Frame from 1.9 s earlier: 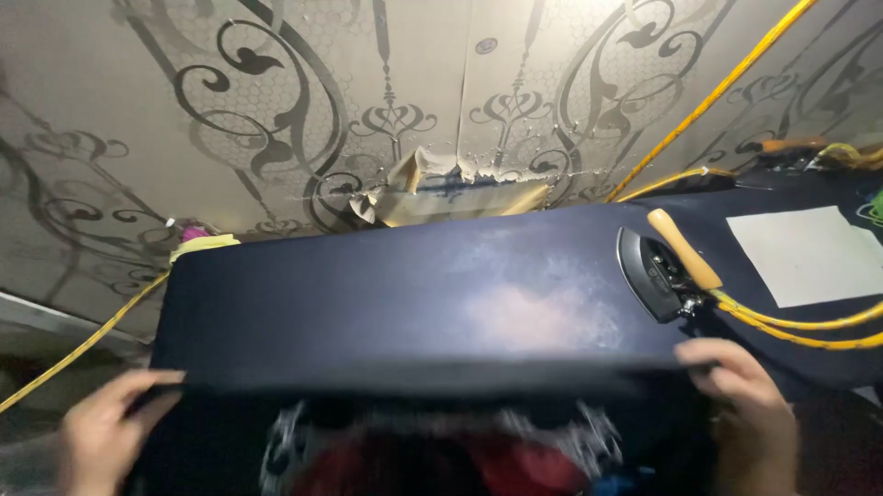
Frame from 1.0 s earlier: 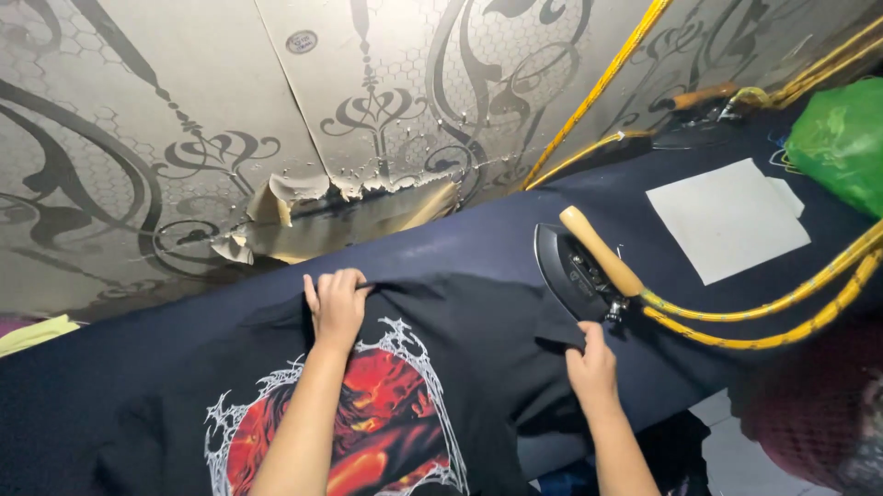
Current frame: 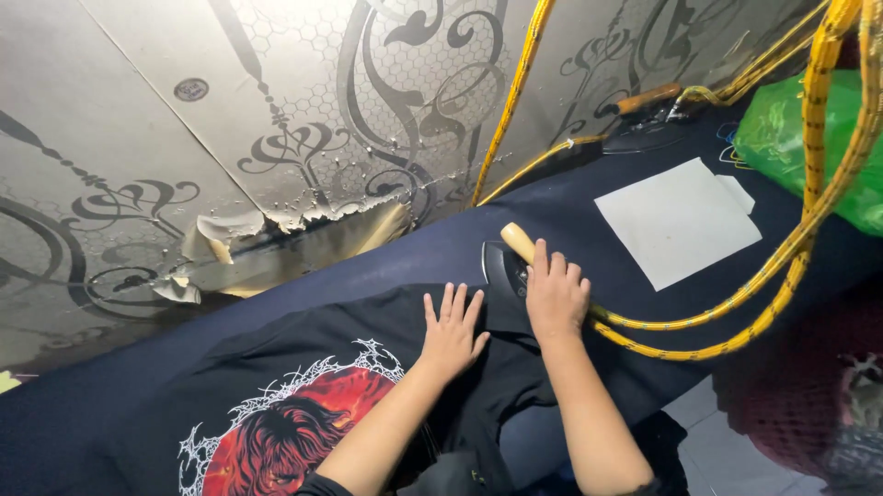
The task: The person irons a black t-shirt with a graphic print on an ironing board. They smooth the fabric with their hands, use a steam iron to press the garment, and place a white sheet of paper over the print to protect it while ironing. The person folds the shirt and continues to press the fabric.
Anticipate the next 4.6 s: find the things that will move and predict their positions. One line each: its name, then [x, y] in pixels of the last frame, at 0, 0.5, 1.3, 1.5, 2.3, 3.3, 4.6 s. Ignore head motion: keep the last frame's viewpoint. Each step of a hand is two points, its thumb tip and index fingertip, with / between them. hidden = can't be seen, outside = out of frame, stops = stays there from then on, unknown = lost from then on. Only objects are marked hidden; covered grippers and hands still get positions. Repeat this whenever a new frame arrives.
black t-shirt with red graphic print: [304, 448] [311, 439] [335, 418] [328, 417] [322, 462] [308, 473] outside
steam iron with wooden handle and yellow hoses: [521, 280] [574, 263] [574, 263] [574, 263] [503, 343] [436, 342] [183, 425]
left hand: [486, 336]/[480, 293] [517, 317]/[502, 265] [525, 287]/[517, 270] [527, 358]/[525, 352] [293, 320]/[279, 317] [196, 368]/[182, 373] outside
right hand: [530, 266]/[542, 242] [587, 306]/[594, 294] [572, 409]/[570, 410] [606, 350]/[610, 338] [514, 334]/[524, 317] [449, 326]/[458, 320] [199, 391]/[228, 388]

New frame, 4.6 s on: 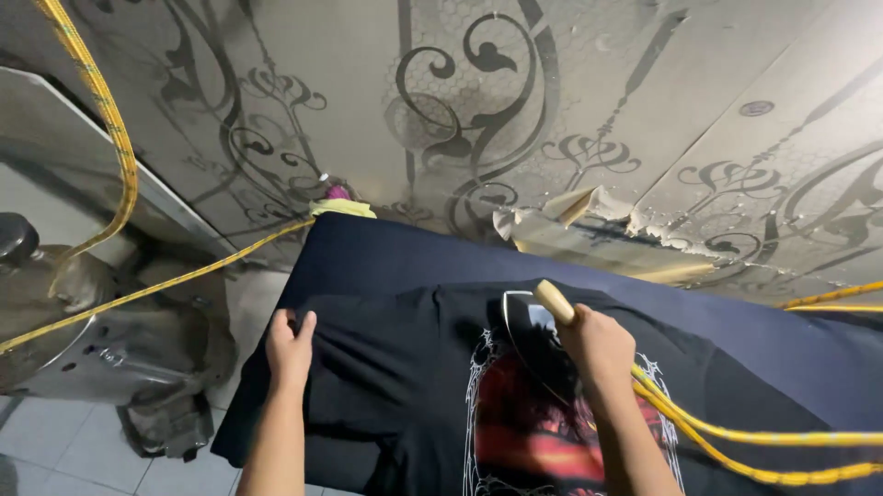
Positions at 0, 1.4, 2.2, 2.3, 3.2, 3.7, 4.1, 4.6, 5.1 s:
black t-shirt with red graphic print: [552, 427] [540, 419] [579, 446] stops
steam iron with wooden handle and yellow hoses: [552, 338] [353, 320] [478, 312] [468, 301] [584, 305] [612, 287] [752, 458] [762, 362] [770, 461]
left hand: [310, 316]/[297, 318] [314, 435]/[317, 434] [271, 317]/[261, 319] [272, 311]/[266, 311] [493, 411]/[478, 371] [488, 425]/[476, 392] [542, 415]/[523, 376] [544, 400]/[522, 363] [549, 403]/[524, 365]
right hand: [560, 319]/[574, 330] [347, 308]/[344, 303] [476, 296]/[492, 293] [470, 288]/[482, 285] [580, 306]/[595, 296] [610, 276]/[630, 279] [762, 451]/[767, 456] [758, 351]/[773, 350] [763, 457]/[774, 456]

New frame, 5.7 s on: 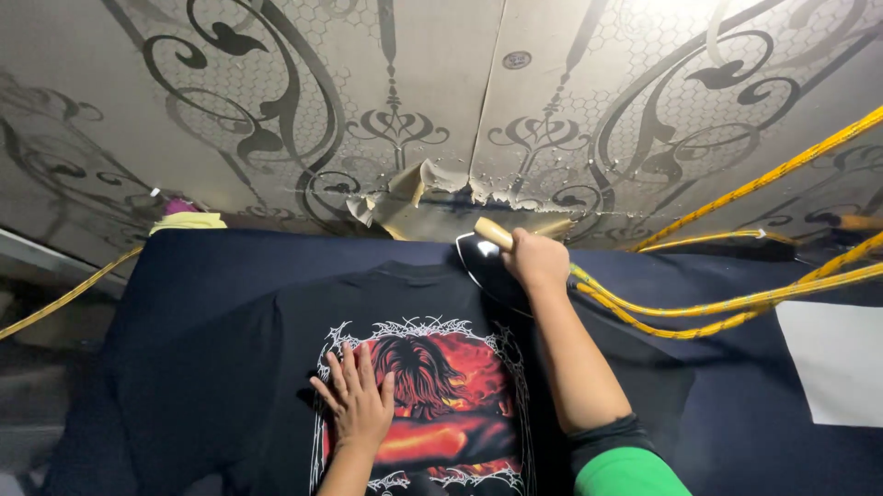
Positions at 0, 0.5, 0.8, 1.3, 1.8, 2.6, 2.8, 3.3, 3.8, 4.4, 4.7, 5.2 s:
black t-shirt with red graphic print: [421, 420] [421, 420] [421, 420] [421, 420] [432, 409] [443, 351] [445, 350] [439, 348] [437, 348] [440, 347] [451, 337] [451, 330]
steam iron with wooden handle and yellow hoses: [502, 265] [630, 431] [665, 405] [741, 381] [761, 380] stops
left hand: [391, 376]/[362, 346] [396, 376]/[374, 347] [390, 364]/[369, 341] [324, 326]/[314, 306] [229, 296]/[226, 291] [435, 345]/[418, 302] [459, 368]/[448, 327] [459, 391]/[451, 350] [465, 441]/[465, 396] [503, 360]/[498, 330] [615, 360]/[603, 347] [603, 358]/[600, 350]
right hand: [504, 255]/[521, 250] [638, 427]/[651, 429] [672, 395]/[687, 400] [737, 375]/[768, 353] [692, 360]/[693, 353] [639, 295]/[655, 300] [674, 300]/[689, 297] [594, 393]/[609, 396] [615, 472]/[626, 482] [671, 318]/[661, 325] [684, 328]/[682, 340] [656, 253]/[665, 236]

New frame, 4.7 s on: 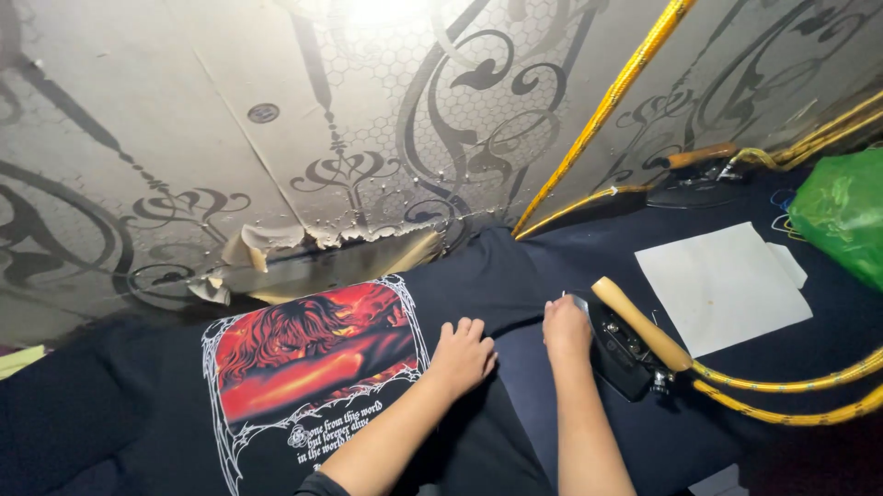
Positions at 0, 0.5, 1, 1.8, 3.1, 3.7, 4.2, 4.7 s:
black t-shirt with red graphic print: [328, 400] [330, 391] [330, 394] [328, 409] [336, 408] [329, 422] [312, 423] [303, 418]
steam iron with wooden handle and yellow hoses: [628, 339] [628, 339] [628, 339] [498, 279] [624, 354] [447, 418] [487, 373] [344, 345]
left hand: [497, 358]/[485, 348] [487, 360]/[481, 354] [476, 352]/[478, 334] [465, 373]/[456, 381] [492, 313]/[484, 310] [149, 477]/outside [114, 466]/[142, 455] [53, 413]/[57, 428]
right hand: [551, 303]/[553, 313] [514, 236]/[518, 217] [545, 289]/[547, 278] [490, 269]/[498, 260] [622, 336]/[638, 328] [452, 412]/[464, 398] [477, 360]/[498, 361] [316, 347]/[342, 332]

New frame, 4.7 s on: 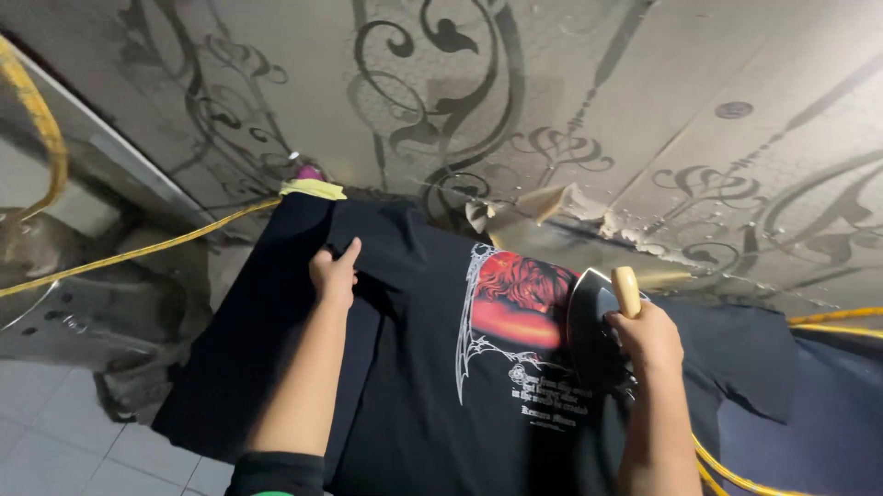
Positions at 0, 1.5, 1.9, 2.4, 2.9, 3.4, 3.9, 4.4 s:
black t-shirt with red graphic print: [538, 365] [544, 373] [544, 373] [544, 373] [544, 373] [544, 373] [552, 371] [561, 347]
steam iron with wooden handle and yellow hoses: [611, 331] [590, 400] [759, 475] [550, 401] [378, 416] [750, 478] outside outside
left hand: [359, 237]/[347, 247] [320, 284]/[312, 269] [381, 412]/[362, 414] [368, 432]/[349, 421] [298, 389]/[282, 370] [371, 293]/[354, 289] [387, 226]/[380, 235] [430, 207]/[402, 194]
right hand: [607, 319]/[622, 320] [603, 383]/[618, 391] [772, 461]/[792, 479] [550, 396]/[562, 394] [379, 407]/[388, 405] [750, 468]/[793, 480] [740, 375]/[747, 406] [739, 297]/[746, 296]

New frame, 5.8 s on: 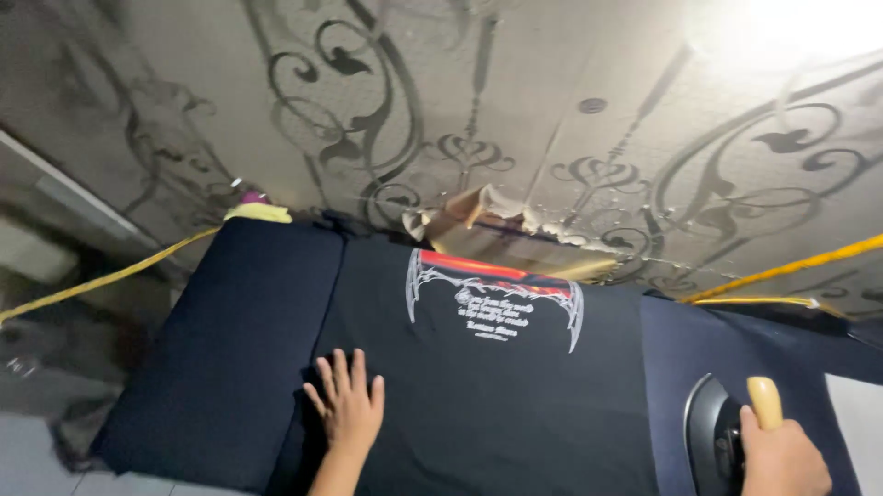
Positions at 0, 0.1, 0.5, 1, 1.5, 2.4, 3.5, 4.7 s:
black t-shirt with red graphic print: [486, 365] [486, 365] [486, 365] [486, 365] [486, 365] [486, 365] [486, 365] [461, 356]
steam iron with wooden handle and yellow hoses: [738, 438] [719, 418] [448, 320] [358, 262] [356, 410] [521, 356] [609, 419] [723, 428]
left hand: [381, 382]/[359, 353] [334, 383]/[305, 360] [308, 403]/[297, 410] [292, 461]/[274, 434] [228, 360]/[212, 345] [336, 369]/[315, 334] [408, 415]/[395, 374] [359, 248]/[342, 227]
right hand: [745, 406]/[772, 443] [716, 393]/[743, 424] [437, 301]/[459, 301] [348, 237]/[364, 240] [338, 396]/[367, 392] [522, 346]/[528, 343] [619, 417]/[628, 419] [619, 297]/[637, 290]

